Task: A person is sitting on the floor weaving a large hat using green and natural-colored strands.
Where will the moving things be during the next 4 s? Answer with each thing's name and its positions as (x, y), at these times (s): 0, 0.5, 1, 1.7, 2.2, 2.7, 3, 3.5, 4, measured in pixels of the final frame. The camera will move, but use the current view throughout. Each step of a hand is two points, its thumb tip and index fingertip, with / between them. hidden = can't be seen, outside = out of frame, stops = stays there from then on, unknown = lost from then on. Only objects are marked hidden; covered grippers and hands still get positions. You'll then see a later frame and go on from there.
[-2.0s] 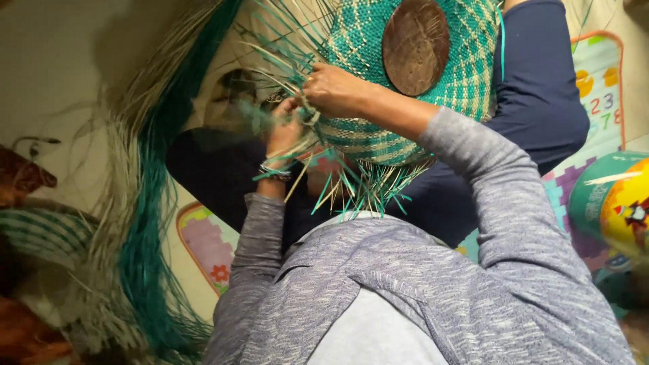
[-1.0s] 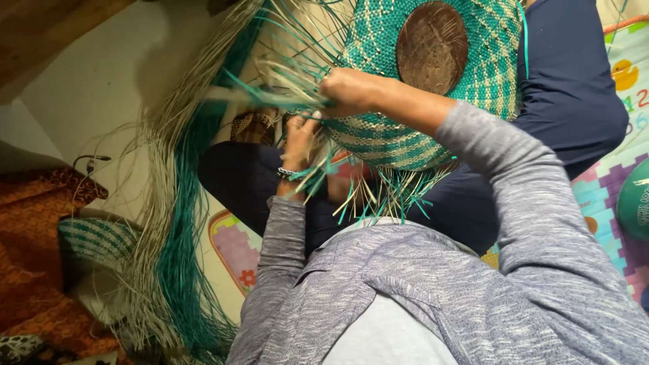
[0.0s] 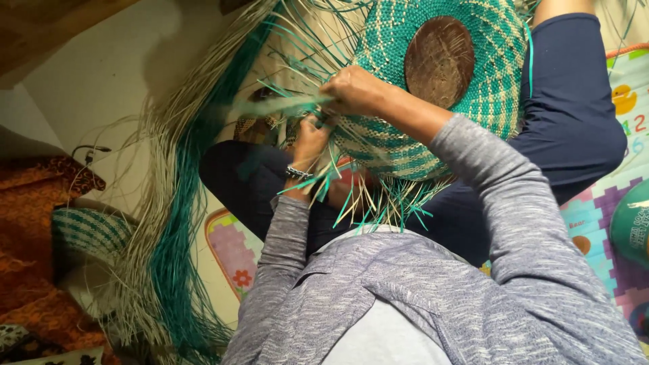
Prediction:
left hand: (329, 124)/(332, 127) (331, 114)/(332, 119) (330, 115)/(331, 113) (326, 114)/(329, 115) (333, 114)/(335, 108) (328, 119)/(334, 120) (330, 112)/(335, 110) (331, 120)/(341, 110) (330, 113)/(329, 97)
right hand: (328, 107)/(332, 101) (341, 122)/(347, 113) (334, 108)/(333, 102) (339, 107)/(339, 108) (333, 102)/(333, 97) (325, 95)/(332, 99) (338, 111)/(346, 111) (336, 105)/(343, 102) (326, 94)/(329, 89)

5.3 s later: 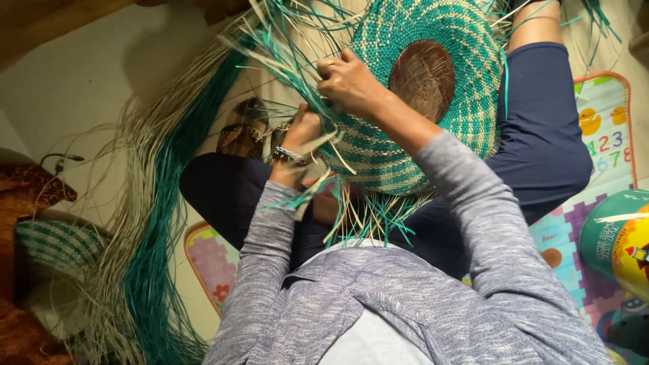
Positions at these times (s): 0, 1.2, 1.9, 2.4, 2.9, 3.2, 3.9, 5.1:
left hand: (331, 124)/(333, 116) (318, 93)/(318, 99) (340, 116)/(334, 111) (341, 112)/(323, 118) (318, 132)/(316, 142) (314, 136)/(316, 137) (311, 138)/(310, 135) (312, 132)/(317, 131)
right hand: (328, 96)/(328, 93) (364, 149)/(348, 164) (344, 114)/(336, 105) (339, 78)/(339, 87) (294, 183)/(299, 181) (355, 116)/(328, 107) (320, 129)/(318, 121) (317, 119)/(320, 118)

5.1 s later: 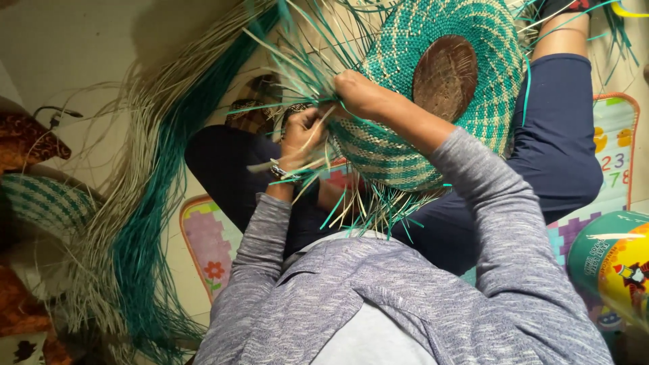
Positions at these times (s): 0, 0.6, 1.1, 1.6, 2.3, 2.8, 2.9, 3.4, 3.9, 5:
left hand: (325, 122)/(330, 121) (333, 119)/(333, 122) (329, 116)/(333, 115) (330, 115)/(333, 119) (333, 112)/(338, 108) (329, 110)/(334, 105) (330, 107)/(333, 107) (337, 108)/(340, 109) (338, 109)/(342, 103) (345, 104)/(346, 104)
right hand: (334, 109)/(337, 109) (317, 93)/(315, 89) (342, 117)/(337, 113) (327, 109)/(337, 99) (338, 104)/(344, 98) (332, 97)/(339, 89) (336, 103)/(340, 96) (332, 93)/(339, 91) (339, 91)/(340, 91) (348, 98)/(344, 99)

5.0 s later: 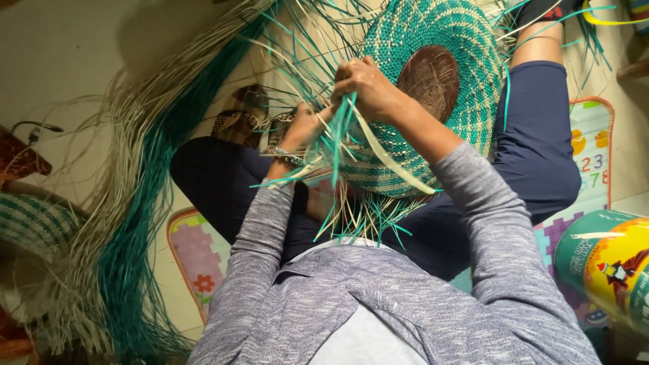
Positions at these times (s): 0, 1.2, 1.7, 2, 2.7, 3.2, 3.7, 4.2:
green and natural woven hat: (419, 93) (416, 92) (416, 90) (418, 90) (415, 90) (428, 97) (430, 95) (432, 88)
left hand: (335, 110)/(337, 110) (337, 107)/(337, 105) (332, 103)/(333, 102) (337, 108)/(335, 103) (344, 99)/(329, 104) (322, 78)/(321, 96) (328, 114)/(334, 136) (323, 112)/(331, 111)
right hand: (338, 103)/(334, 105) (342, 106)/(337, 98) (341, 107)/(341, 104) (333, 81)/(336, 86) (355, 121)/(360, 124) (332, 161)/(339, 181) (315, 170)/(312, 151) (344, 201)/(353, 201)

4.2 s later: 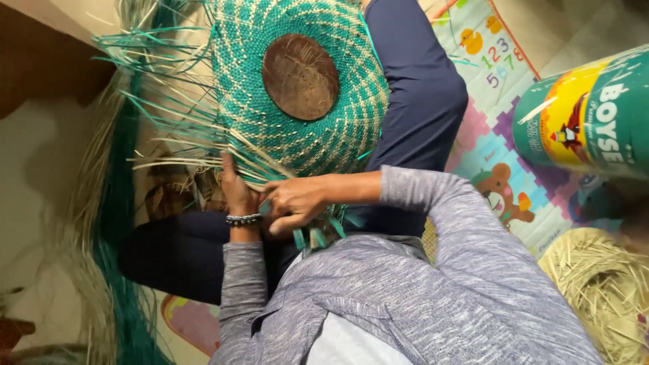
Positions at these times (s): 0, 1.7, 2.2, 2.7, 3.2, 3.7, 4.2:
green and natural woven hat: (300, 83) (318, 65) (315, 68) (312, 69) (312, 71) (311, 67) (307, 72)
right hand: (276, 231)/(289, 223) (324, 183)/(305, 174) (321, 188)/(302, 178) (322, 192)/(303, 180) (320, 194)/(304, 181) (323, 184)/(305, 172) (276, 163)/(269, 161)

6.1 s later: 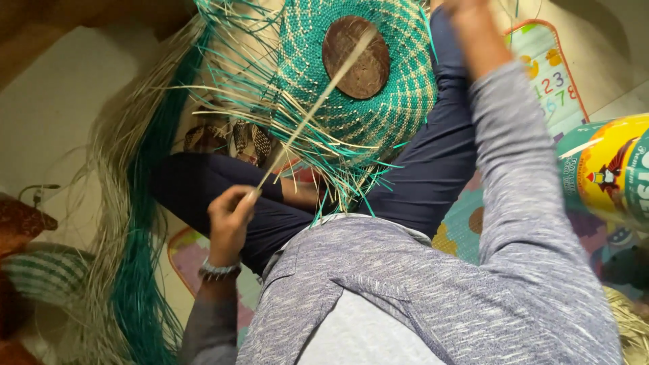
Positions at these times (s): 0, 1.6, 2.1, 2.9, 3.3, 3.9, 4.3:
single natural-colored straw strand: (316, 106) (313, 119) (303, 126) (284, 106) (299, 155) (329, 159) (323, 153)
left hand: (255, 194)/(259, 194) (296, 146)/(296, 143) (251, 128)/(246, 132) (182, 142)/(181, 139) (281, 168)/(279, 172) (299, 172)/(301, 171) (322, 163)/(316, 163)

